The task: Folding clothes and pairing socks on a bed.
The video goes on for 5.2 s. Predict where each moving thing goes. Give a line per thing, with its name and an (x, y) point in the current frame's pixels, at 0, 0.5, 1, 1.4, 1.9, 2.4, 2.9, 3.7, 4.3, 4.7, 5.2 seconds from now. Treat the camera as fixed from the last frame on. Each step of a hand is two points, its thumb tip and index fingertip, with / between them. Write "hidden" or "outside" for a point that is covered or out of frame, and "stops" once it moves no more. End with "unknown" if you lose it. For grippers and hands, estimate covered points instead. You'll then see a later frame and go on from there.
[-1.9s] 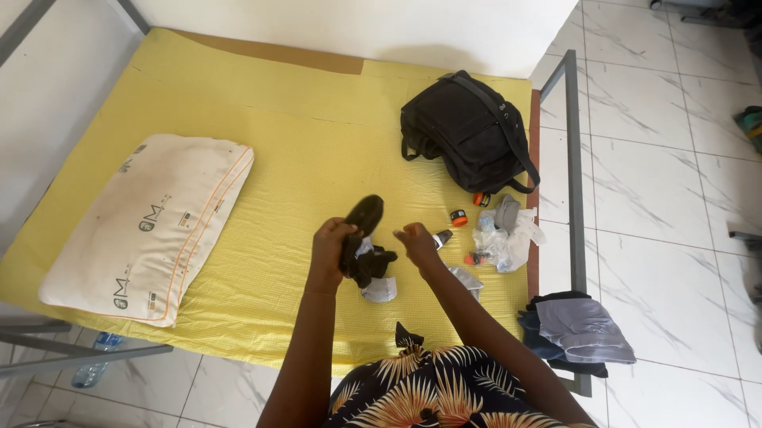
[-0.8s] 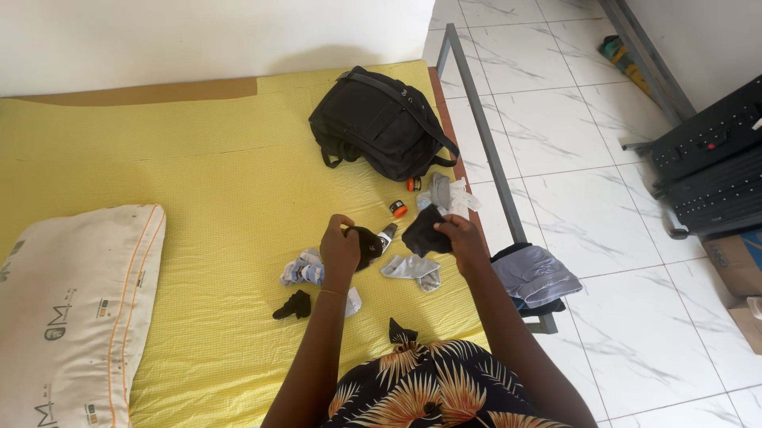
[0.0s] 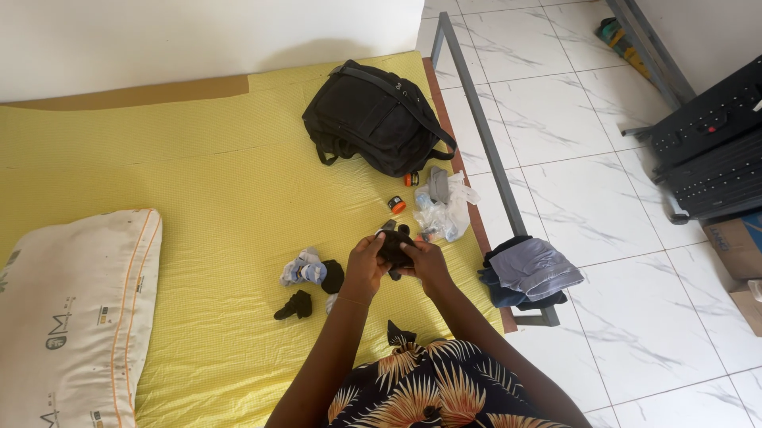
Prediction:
black sock with pink stripes: (395, 248) (391, 256) (390, 262) (375, 278) (308, 292) (297, 296) (303, 287) stops
gray ankle sock with dark cuff: (438, 184) (438, 184) (438, 184) (438, 184) (438, 184) (438, 184) (438, 184) (434, 172) (428, 182) (417, 206) (393, 247)
left hand: (381, 235)/(383, 236) (375, 236)/(380, 238) (380, 237)/(381, 243) (377, 263)/(378, 267) (311, 274)/(310, 281) (296, 277)/(297, 288) (355, 292)/(354, 296) (391, 294)/(390, 299) (408, 200)/(408, 209) (391, 203)/(395, 207) (363, 242)/(365, 249)
right hand: (403, 244)/(399, 248) (405, 239)/(394, 242) (396, 245)/(387, 254) (381, 274)/(381, 274) (441, 252)/(439, 256) (446, 257)/(443, 261) (440, 249)/(440, 252) (440, 196)/(435, 196) (450, 164)/(447, 160) (449, 176)/(439, 176) (417, 219)/(409, 215)

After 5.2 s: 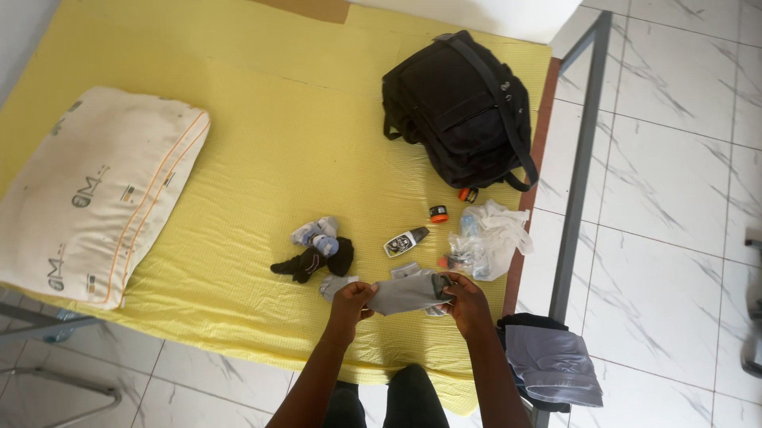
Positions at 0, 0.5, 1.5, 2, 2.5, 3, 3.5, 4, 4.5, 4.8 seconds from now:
black sock with pink stripes: (308, 264) (308, 264) (308, 264) (308, 264) (308, 264) (312, 268) (307, 271) (355, 305) (331, 294) (372, 294)
small black sock bundle: (286, 266) (286, 266) (286, 266) (286, 266) (286, 266) (286, 266) (286, 266) (286, 266) (306, 276) hidden
gray ankle sock with dark cuff: (408, 292) (391, 297) (377, 229) (364, 195) stops
light gray folded sock: (335, 287) (335, 287) (335, 287) (335, 287) (335, 287) (335, 287) (335, 287) (346, 288) (320, 279) (364, 275)
left hand: (374, 285)/(374, 292) (353, 289)/(354, 294) (341, 219)/(337, 214) (368, 273)/(366, 268) (389, 312)/(388, 314) (319, 273)/(298, 260) (305, 262)/(297, 260) (339, 300)/(334, 287) (324, 291)/(312, 276) (360, 287)/(337, 254)
right hand: (448, 286)/(443, 274) (420, 283)/(416, 275) (397, 225)/(398, 218) (423, 259)/(422, 259) (426, 291)/(425, 291) (367, 283)/(369, 280) (375, 288)/(375, 288) (382, 289)/(381, 289) (386, 294)/(385, 295) (377, 267)/(380, 258)

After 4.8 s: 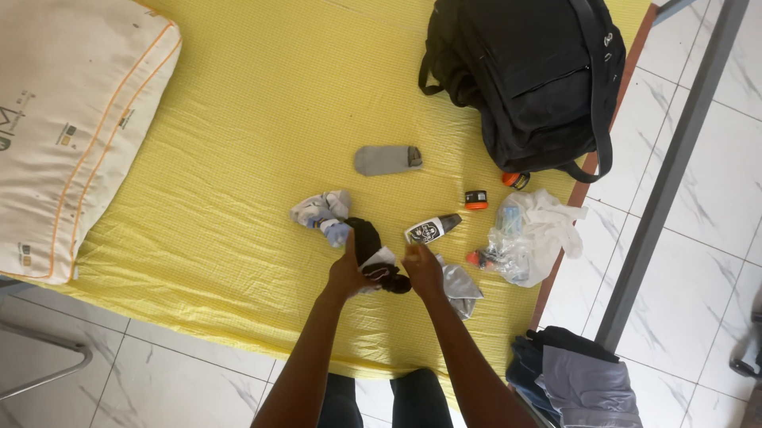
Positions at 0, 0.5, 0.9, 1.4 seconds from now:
black sock with pink stripes: (387, 278) (392, 266) (377, 220) (360, 221)
plain black folded sock: (364, 239) (367, 242) (350, 216) (326, 199)
light gray folded sock: (381, 258) (387, 245) (370, 210) (350, 203)
blue and white rolled sock: (337, 233) (337, 227) (338, 214) (312, 179)
left hand: (382, 281)/(353, 235) (383, 267)/(370, 224) (379, 240)/(358, 212) (349, 231)/(325, 187)
right hand: (403, 257)/(408, 246) (398, 203)/(402, 186) (395, 202)/(399, 189) (414, 211)/(417, 204)

